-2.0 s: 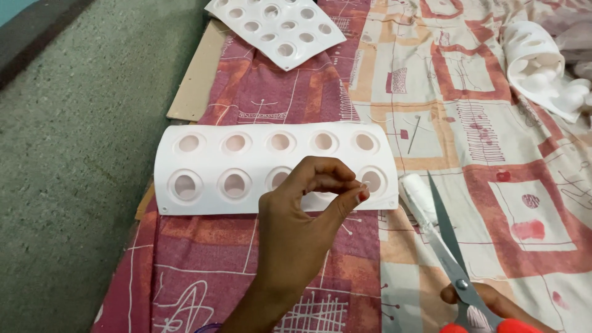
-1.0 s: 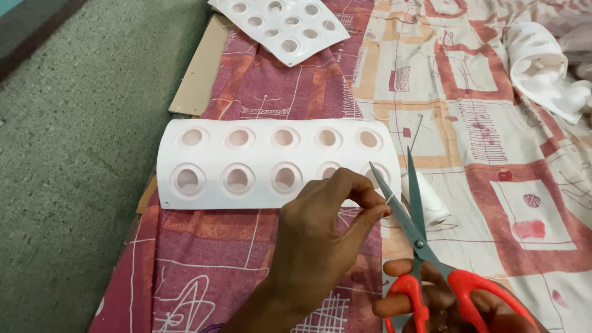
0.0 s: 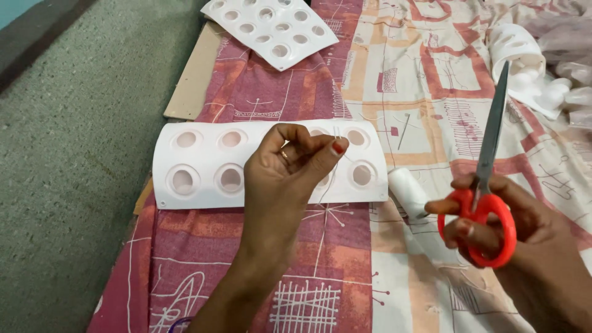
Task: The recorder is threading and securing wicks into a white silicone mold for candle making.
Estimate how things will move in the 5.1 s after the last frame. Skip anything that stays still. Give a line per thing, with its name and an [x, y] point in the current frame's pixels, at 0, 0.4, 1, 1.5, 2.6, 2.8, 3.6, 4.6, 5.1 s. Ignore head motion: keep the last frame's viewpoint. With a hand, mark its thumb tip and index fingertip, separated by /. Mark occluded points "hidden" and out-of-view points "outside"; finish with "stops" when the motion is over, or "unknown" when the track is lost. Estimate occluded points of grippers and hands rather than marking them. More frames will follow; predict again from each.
red-handled scissors: [482, 185] [453, 122] [436, 131] [438, 129] [579, 61] [550, 76] [470, 130] [497, 154] [470, 176]
white wick strands: [334, 157] [364, 175] [378, 197] [382, 191] [388, 144] [382, 162] [368, 166] [367, 179] [371, 172]
left hand: [337, 149]/[316, 143] [364, 161]/[343, 149] [373, 192]/[353, 175] [376, 197]/[381, 176] [355, 161]/[364, 155] [357, 172]/[361, 164] [350, 174]/[352, 173] [370, 176]/[372, 163] [375, 175]/[362, 163]
right hand: [462, 226]/[457, 185] [420, 162]/[429, 125] [398, 188]/[406, 147] [401, 177]/[405, 139] [493, 104]/[534, 78] [491, 107]/[529, 84] [440, 155]/[449, 135] [480, 191]/[430, 151] unknown

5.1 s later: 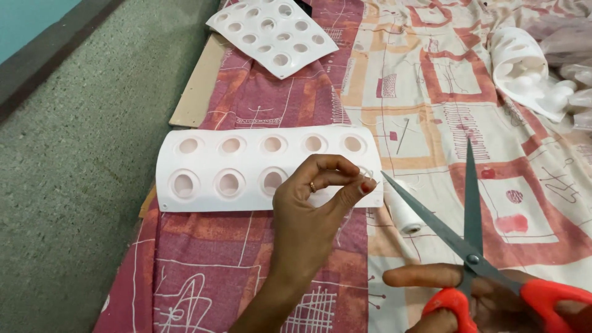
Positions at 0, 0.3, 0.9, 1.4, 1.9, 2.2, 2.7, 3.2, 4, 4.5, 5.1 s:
red-handled scissors: [466, 183] [452, 195] [419, 223] [449, 204] [473, 164] [436, 171] [455, 158] [450, 169] [475, 231] [437, 228] [398, 224]
white wick strands: [366, 180] [371, 179] [379, 187] [364, 184] [331, 181] [328, 186] hidden hidden hidden hidden hidden
left hand: [370, 183]/[357, 171] [373, 182]/[359, 173] [380, 190]/[356, 185] [368, 177]/[344, 183] [333, 162]/[309, 166] [324, 158]/[300, 163] [297, 187]/[286, 169] [383, 211]/[374, 206] [353, 183]/[357, 182] [352, 184]/[354, 180] [349, 182]/[345, 176]

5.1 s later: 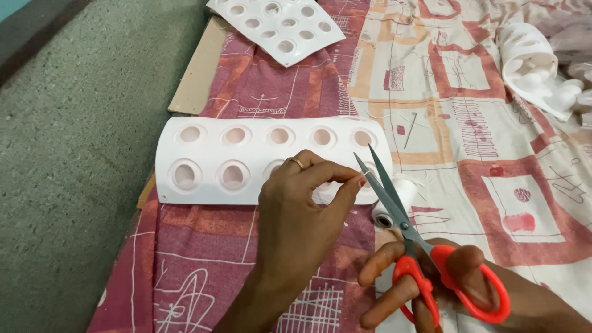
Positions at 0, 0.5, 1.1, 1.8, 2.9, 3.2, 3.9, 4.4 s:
red-handled scissors: [405, 228] [431, 165] [448, 113] [433, 119] [438, 136] stops
white silicone mold: [273, 160] [273, 160] [289, 156] [298, 124] [291, 127] [291, 127] [285, 127] [281, 128]
spool of white thread: [394, 203] [394, 203] [394, 203] [394, 203] [394, 203] [394, 203] [401, 220] [435, 211]
white wick strands: hidden hidden hidden [328, 169] [328, 169] [328, 169] [344, 206] [336, 217]
left hand: [358, 183]/[354, 176] [347, 172]/[344, 165] [322, 213]/[332, 138] [308, 145]/[334, 92] [311, 142]/[327, 92] [311, 143]/[323, 94] [303, 143]/[319, 97] [298, 148]/[321, 102]
right hand: [487, 253]/[412, 272] [417, 171]/[388, 196] [411, 134]/[408, 125] [404, 142]/[403, 127] [449, 140]/[447, 130] [351, 165]/[346, 154] [387, 223]/[367, 203] [451, 232]/[414, 205]

